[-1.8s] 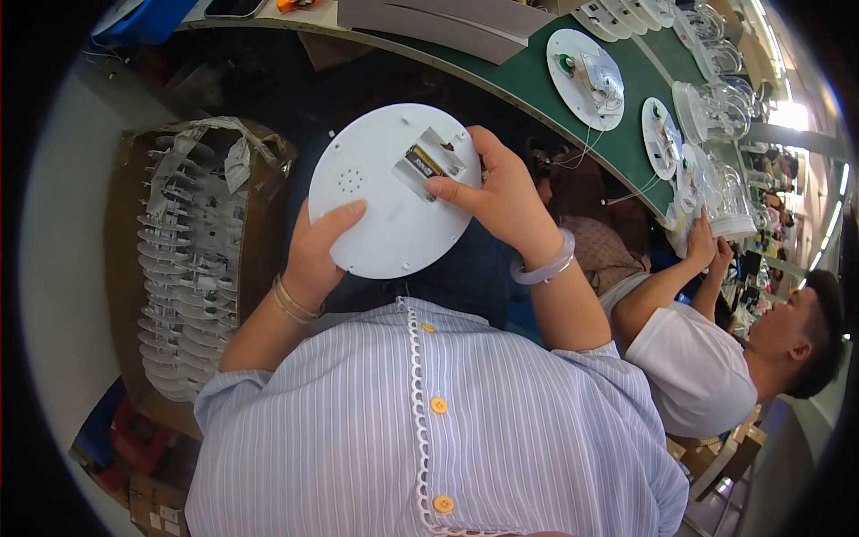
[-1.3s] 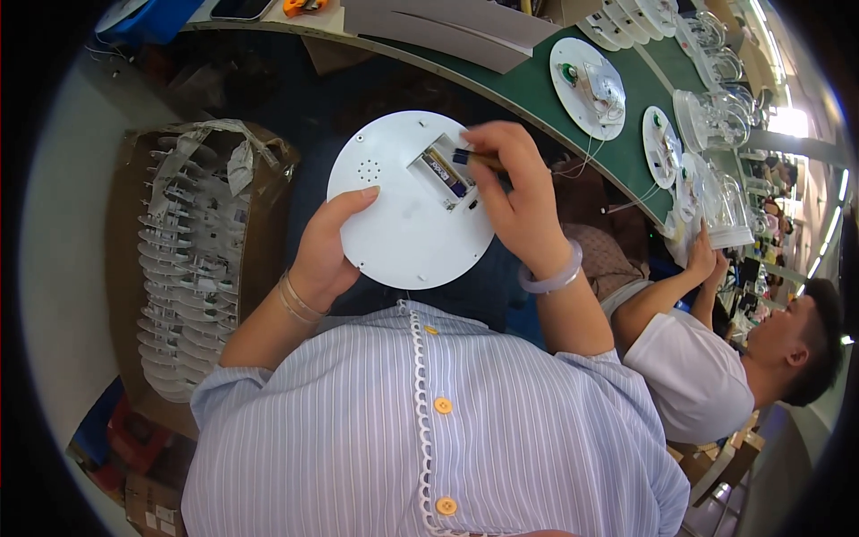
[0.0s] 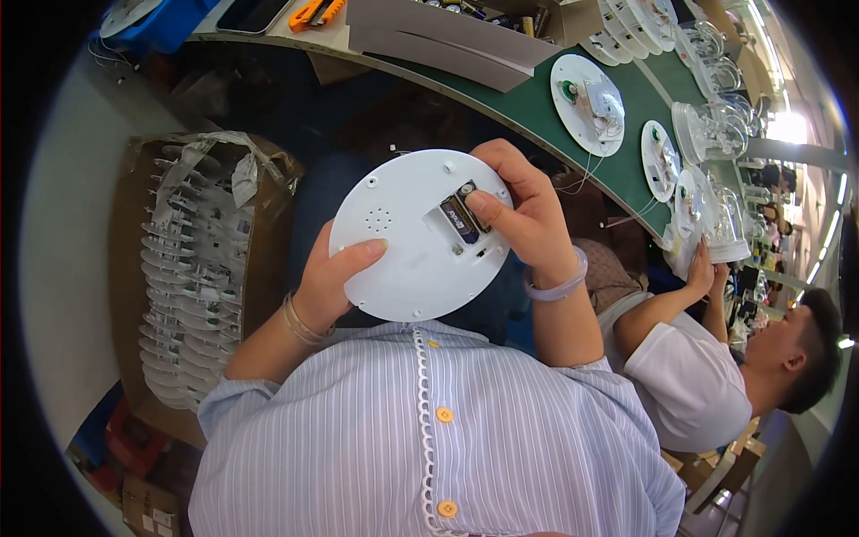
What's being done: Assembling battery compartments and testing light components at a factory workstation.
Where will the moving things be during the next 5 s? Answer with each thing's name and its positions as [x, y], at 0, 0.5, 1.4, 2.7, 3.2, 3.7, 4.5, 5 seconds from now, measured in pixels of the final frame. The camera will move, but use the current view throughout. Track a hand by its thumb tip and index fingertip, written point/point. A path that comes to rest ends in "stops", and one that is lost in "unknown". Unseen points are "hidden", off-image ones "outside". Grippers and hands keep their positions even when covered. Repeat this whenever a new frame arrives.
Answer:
round white lamp base: [420, 235] [396, 206] [386, 192] [388, 197] [394, 203] [398, 220] [381, 192] [399, 244]
gold and blue AA battery: [459, 220] [437, 188] [417, 156] [417, 167] [422, 164] [434, 188] [413, 162] [435, 227]
gold and blue AA battery: [475, 205] [453, 177] [430, 141] [428, 154] [432, 154] [448, 178] [425, 147] [468, 212]
gold and blue AA battery: hidden hidden [455, 163] [441, 209] [429, 182] [424, 210] [401, 177] [405, 244]
left hand: [377, 242]/[406, 209] [351, 207]/[381, 176] [348, 206]/[365, 164] [357, 204]/[369, 172] [365, 209]/[381, 180] [361, 219]/[388, 189] [336, 195]/[355, 159] [285, 227]/[347, 187]
right hand: [469, 206]/[463, 178] [494, 118]/[492, 85] [480, 163]/[462, 144] [455, 228]/[451, 199] [427, 208]/[436, 170] [419, 204]/[429, 143] outside [467, 264]/[412, 199]

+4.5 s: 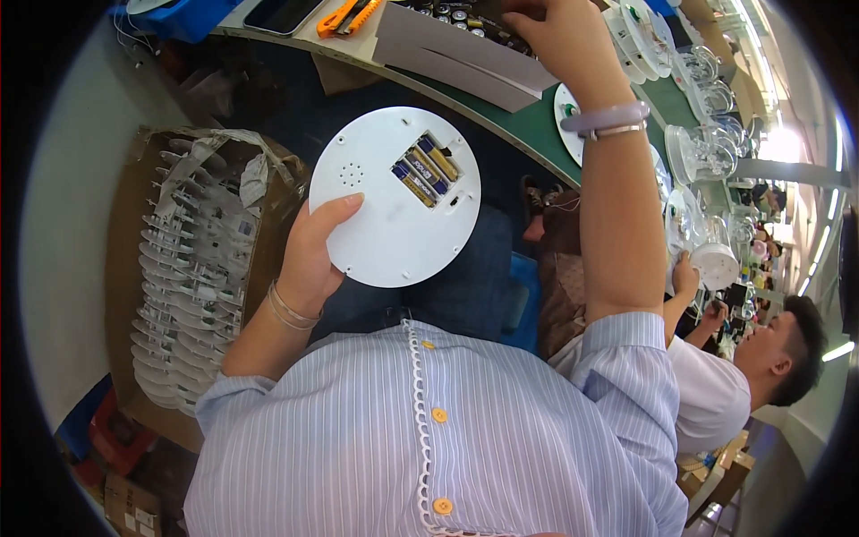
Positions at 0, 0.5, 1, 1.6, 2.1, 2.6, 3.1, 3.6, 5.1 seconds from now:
round white lamp base: [395, 197] [413, 245] [296, 253] [249, 443] [63, 313] hidden [98, 169] [622, 173] [614, 124]
gold and blue AA battery: [427, 170] [449, 231] [315, 209] hidden hidden hidden hidden [642, 116] hidden
gold and blue AA battery: [439, 157] [480, 218] [344, 185] hidden hidden hidden hidden [658, 111] hidden
gold and blue AA battery: [415, 184] [420, 245] [289, 239] hidden hidden hidden hidden [621, 127] hidden
left hand: [354, 196]/[370, 164] [308, 221]/[366, 189] [178, 257]/[259, 163] unknown
right hand: [511, 5]/[516, 3] [478, 265]/[427, 204] [465, 298]/[465, 287] [539, 250]/[524, 249] [709, 318]/[738, 255] unknown

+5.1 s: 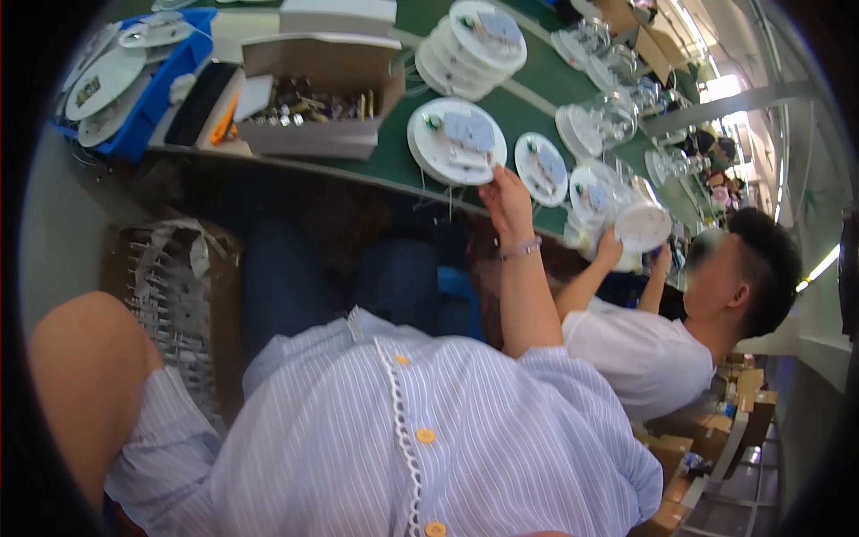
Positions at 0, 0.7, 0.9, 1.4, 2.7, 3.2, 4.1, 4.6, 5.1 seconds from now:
round white lamp base: hidden hidden hidden hidden hidden hidden hidden [182, 246] [333, 202]
gold and blue AA battery: hidden hidden hidden hidden [323, 72] [435, 198] [421, 241] [436, 224] [457, 201]
right hand: [497, 166]/[486, 165] [510, 179]/[528, 168] [515, 190]/[536, 178] [510, 188]/[533, 175] [341, 70]/[346, 67] [448, 175]/[434, 166] [427, 218]/[412, 216] [384, 211]/[372, 206] [434, 200]/[424, 191]

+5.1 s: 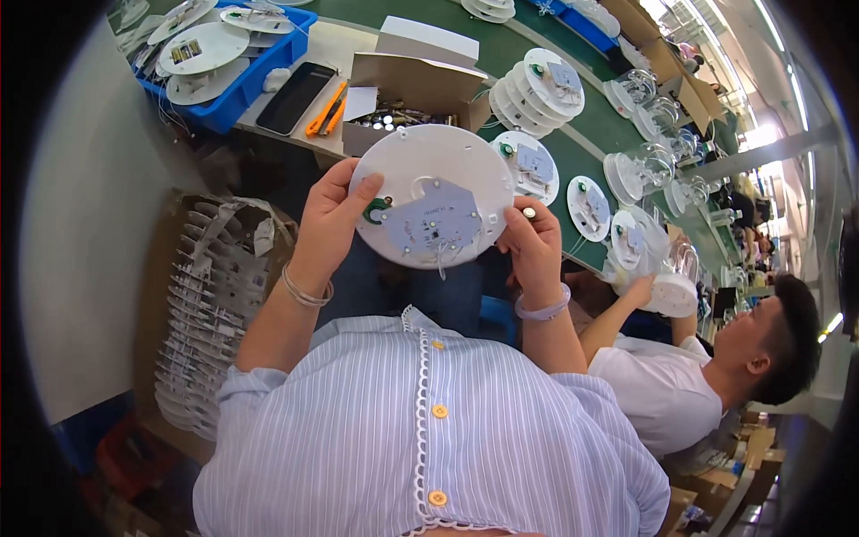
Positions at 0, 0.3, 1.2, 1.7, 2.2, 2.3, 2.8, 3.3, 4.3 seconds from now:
round white lamp base: [431, 196] [481, 227] [446, 225] [457, 237] [450, 240] [451, 233] [440, 240] [417, 233] [410, 214]
gold and blue AA battery: [529, 213] [533, 213] [544, 213] [484, 203] [462, 200] [456, 192] [438, 206] [414, 199] [389, 180]
left hand: [378, 180]/[387, 172] [433, 259]/[448, 249] [411, 213]/[425, 206] [435, 226]/[439, 210] [432, 222]/[438, 210] [425, 216]/[431, 206] [415, 205]/[413, 207] [392, 200]/[383, 207] [363, 189]/[381, 186]
right hand: [511, 210]/[503, 202] [549, 213]/[538, 180] [539, 223]/[539, 200] [486, 218]/[495, 195] [479, 210]/[480, 182] [500, 198]/[515, 172] [481, 222]/[472, 212] [454, 212]/[452, 202] [437, 146]/[431, 124]

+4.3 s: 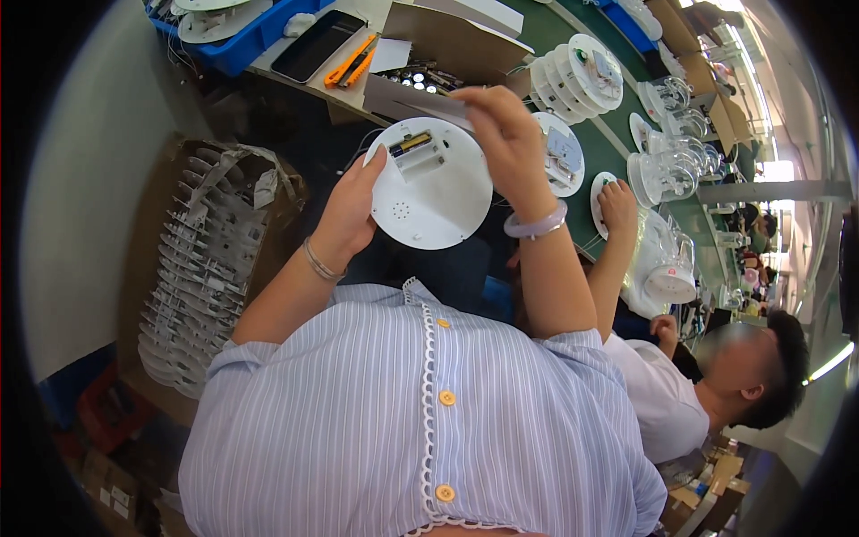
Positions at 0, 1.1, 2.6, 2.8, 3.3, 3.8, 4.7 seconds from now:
round white lamp base: [428, 183] [424, 191] [399, 168] [403, 169] [413, 173] [408, 176] [214, 270]
gold and blue AA battery: [411, 142] [418, 150] [386, 127] [390, 128] [394, 129] [392, 132] hidden
gold and blue AA battery: hidden [421, 165] [388, 140] [392, 143] [399, 141] [397, 147] hidden
left hand: [382, 149]/[401, 148] [388, 152]/[402, 153] [355, 134]/[370, 132] [360, 135]/[373, 132] [388, 156]/[386, 139] [389, 163]/[379, 140] [231, 177]/[309, 146]
right hand: [473, 114]/[471, 89] [435, 162]/[449, 145] [420, 152]/[410, 134] [415, 162]/[402, 143] [448, 143]/[469, 92] [440, 148]/[442, 113] [402, 245]/[384, 239]

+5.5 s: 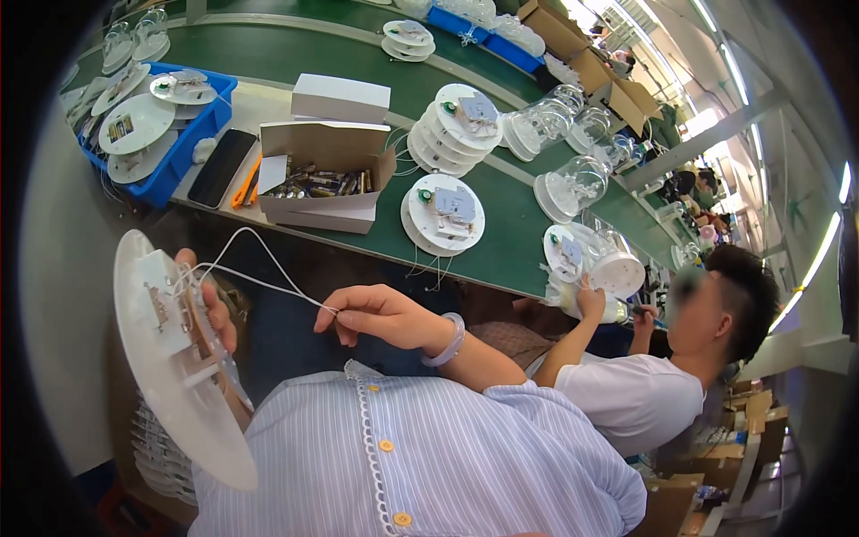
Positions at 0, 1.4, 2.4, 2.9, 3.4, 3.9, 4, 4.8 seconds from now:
round white lamp base: [181, 357] [298, 297] [472, 199] [457, 206] stops
left hand: [135, 325]/[177, 264] [224, 266]/[267, 240] [231, 282]/[255, 281] [188, 327]/[194, 325] [214, 366]/[207, 366] [184, 379]/[177, 378] [185, 383]/[181, 383] [117, 351]/[113, 350]
right hand: [340, 317]/[324, 323] [383, 280]/[405, 212] [502, 194]/[496, 196] [468, 164]/[471, 154] [361, 171]/[388, 158] [367, 172]/[383, 164] [366, 175]/[386, 162] [351, 186]/[361, 159]

